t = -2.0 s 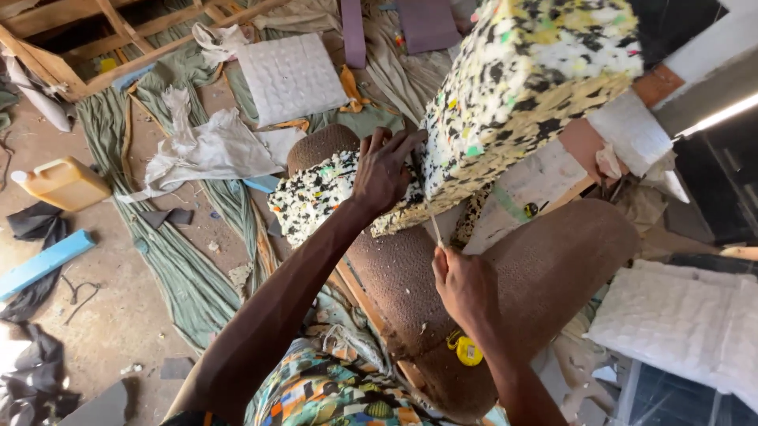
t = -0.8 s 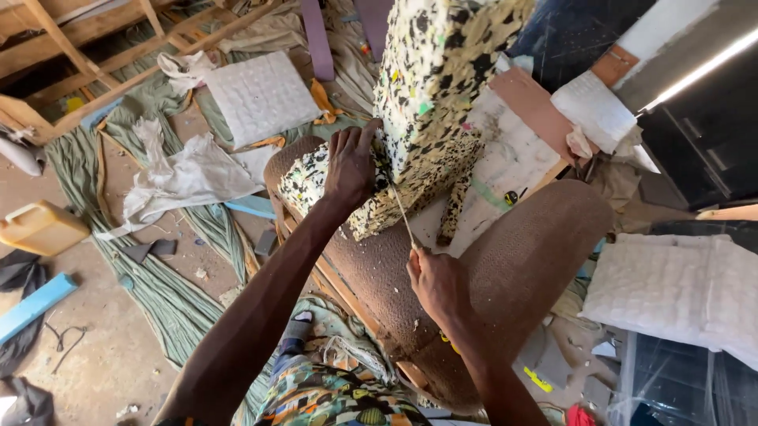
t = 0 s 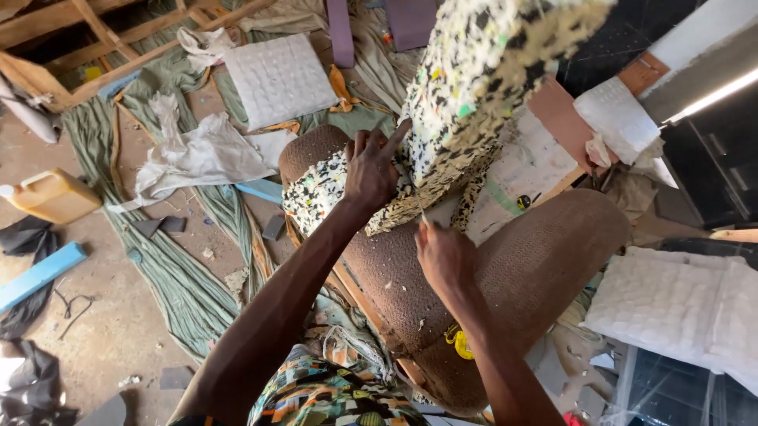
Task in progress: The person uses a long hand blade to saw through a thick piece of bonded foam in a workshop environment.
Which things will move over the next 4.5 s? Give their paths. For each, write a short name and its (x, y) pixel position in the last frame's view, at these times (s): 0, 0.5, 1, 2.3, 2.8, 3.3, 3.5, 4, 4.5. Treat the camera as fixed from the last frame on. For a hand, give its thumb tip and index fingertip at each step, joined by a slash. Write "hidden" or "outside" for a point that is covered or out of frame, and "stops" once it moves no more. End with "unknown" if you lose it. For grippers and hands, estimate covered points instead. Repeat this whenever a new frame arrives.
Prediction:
long thin metal blade: (423, 217) (424, 209) (425, 215) (416, 207) (418, 217) (397, 192) (411, 227) stops
long speckled foam block: (468, 95) (471, 89) (493, 106) (489, 95) (489, 99) (475, 105) (487, 109) (476, 113) (468, 100)
left hand: (390, 164)/(411, 120) (395, 157)/(410, 122) (400, 166)/(419, 142) (395, 159)/(421, 136) (397, 162)/(400, 143) (383, 171)/(397, 146) (385, 171)/(404, 144) (379, 173)/(400, 147) (390, 183)/(395, 171)
right hand: (423, 230)/(427, 245) (430, 253)/(434, 266) (423, 227)/(426, 238) (412, 217)/(418, 235) (423, 254)/(426, 265) (401, 219)/(405, 235) (413, 260)/(415, 273) (410, 261)/(414, 265) (407, 247)/(411, 260)

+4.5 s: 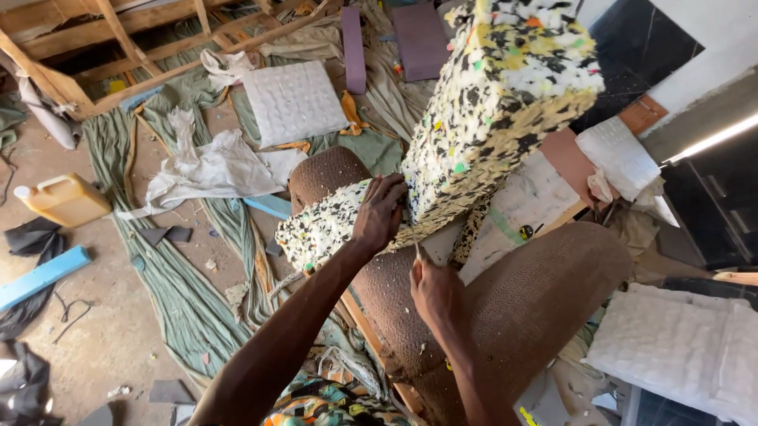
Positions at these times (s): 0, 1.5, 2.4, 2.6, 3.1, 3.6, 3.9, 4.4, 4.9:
long thin metal blade: (417, 246) (423, 238) (415, 202) (429, 245) (425, 239) (424, 229) (419, 238) (408, 208) (413, 197)
long speckled foam block: (480, 130) (483, 113) (515, 133) (496, 123) (497, 113) (494, 101) (475, 99) (486, 105) (510, 109)
left hand: (402, 204)/(407, 193) (388, 194)/(413, 170) (410, 199)/(423, 185) (404, 197)/(421, 179) (412, 188)/(425, 172) (400, 185)/(418, 167) (397, 182)/(398, 173) (394, 192)/(406, 174) (400, 189)/(415, 173)
right hand: (415, 267)/(419, 281) (422, 275)/(424, 284) (417, 236)/(419, 250) (435, 275)/(440, 299) (426, 268)/(436, 284) (429, 262)/(436, 282) (428, 276)/(430, 288) (411, 233)/(416, 248) (420, 225)/(428, 244)

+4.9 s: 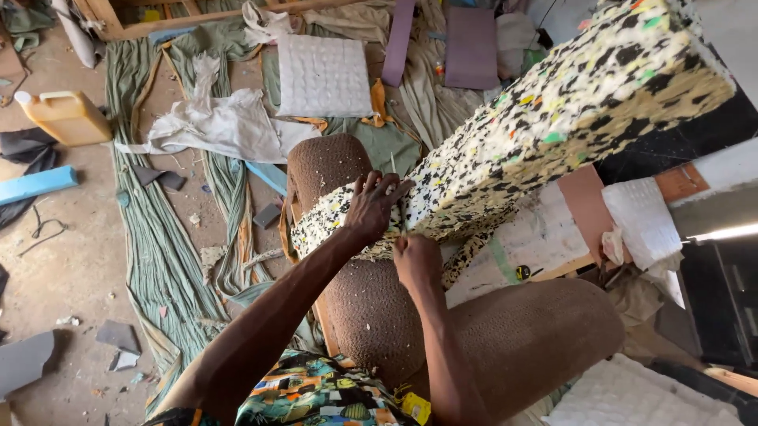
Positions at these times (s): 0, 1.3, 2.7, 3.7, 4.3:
long thin metal blade: (400, 211) (400, 247) (396, 243) (387, 257) (388, 250)
long speckled foam block: (533, 142) (517, 135) (514, 122) (488, 133) (501, 122)
left hand: (389, 198)/(411, 185) (391, 208)/(404, 198) (383, 207)/(401, 190) (368, 205)/(389, 188) (380, 212)/(395, 200)
right hand: (400, 242)/(402, 266) (400, 268)/(403, 293) (393, 261)/(395, 272) (383, 299)/(386, 312) (384, 268)/(386, 285)

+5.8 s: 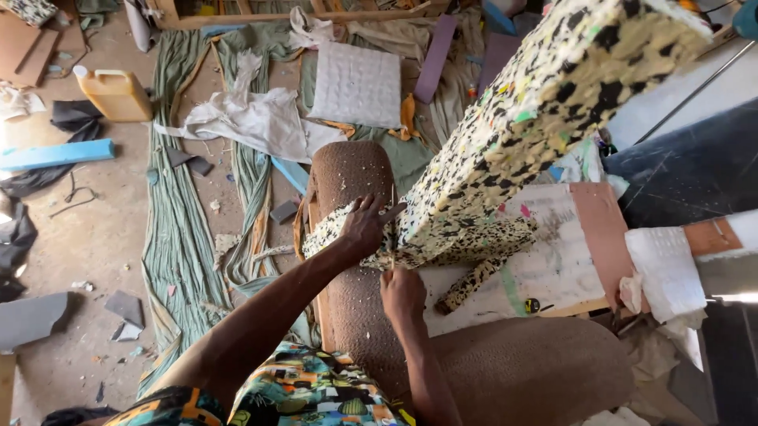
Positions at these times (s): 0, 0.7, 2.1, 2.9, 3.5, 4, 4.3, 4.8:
long thin metal blade: (393, 230) (398, 254) (394, 262) (383, 270) (389, 267) (396, 266) (397, 261) (391, 222)
long speckled foam block: (515, 136) (530, 136) (533, 143) (470, 118) (480, 120) (541, 175) (552, 162) (540, 160)
left hand: (378, 222)/(406, 202) (375, 221)/(408, 200) (377, 229)/(403, 210) (385, 219)/(393, 205) (377, 228)/(398, 210) (379, 226)/(413, 207) (375, 224)/(412, 204) (390, 226)/(402, 218)
right hand: (387, 271)/(391, 287) (391, 294)/(390, 314) (388, 292)/(388, 301) (376, 303)/(375, 323) (383, 287)/(384, 310) (390, 287)/(390, 309) (386, 289)/(386, 313) (387, 263)/(385, 282)

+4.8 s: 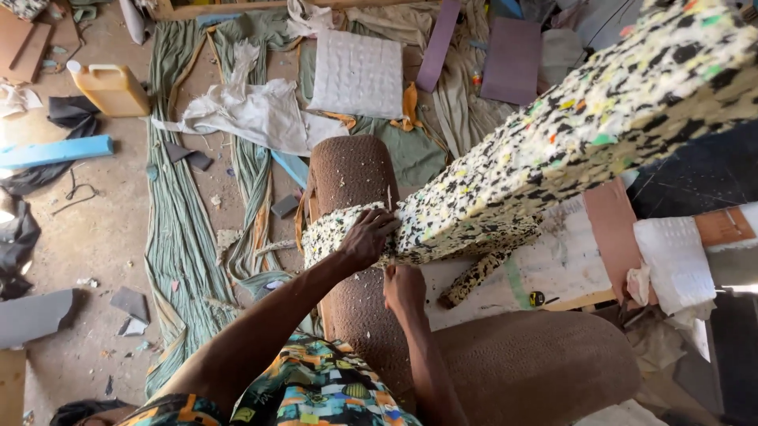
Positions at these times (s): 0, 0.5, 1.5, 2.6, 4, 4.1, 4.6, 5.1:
long thin metal blade: (391, 225) (387, 229) (383, 283) (379, 257) hidden hidden hidden (447, 274)
long speckled foam block: (545, 160) (550, 187) (544, 157) (548, 196) (506, 242) (482, 245) (456, 251) (456, 251)
left hand: (389, 229)/(402, 220) (376, 232)/(400, 222) (371, 229)/(399, 218) (367, 236)/(396, 226) (366, 241)/(384, 232) (366, 242)/(385, 232) (366, 243)/(386, 231) (352, 258)/(351, 228)
right hand: (387, 266)/(385, 287) (384, 273)/(379, 300) (375, 316)/(378, 337) (374, 289)/(372, 306) (479, 252)/(475, 263) (457, 257)/(448, 268) (449, 250)/(435, 267) (431, 285)/(413, 294)

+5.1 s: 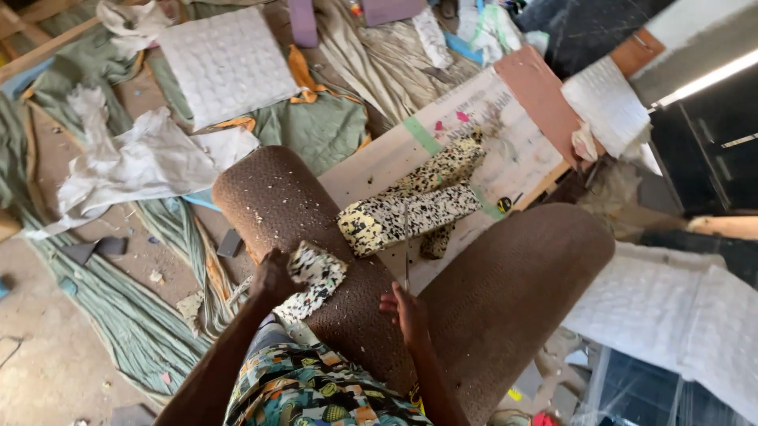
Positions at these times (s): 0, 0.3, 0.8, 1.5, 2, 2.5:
long thin metal blade: (406, 260) (420, 274) (422, 318) (433, 329) (432, 313) (474, 320)
long speckled foam block: (409, 218) (409, 218) (409, 218) (409, 218) (425, 227) (472, 219)
short speckled foam piece: (311, 280) (248, 299) (140, 380) (130, 388) hidden hidden
left hand: (310, 290)/(293, 260) (253, 313)/(236, 288) (195, 406)/(142, 386) (352, 227)/(348, 224) (407, 234)/(391, 226) (449, 234)/(439, 209)
right hand: (396, 282)/(385, 295) (403, 321)/(389, 336) (410, 369)/(408, 395) (424, 379)/(419, 391) (419, 357)/(411, 370) (451, 361)/(443, 377)

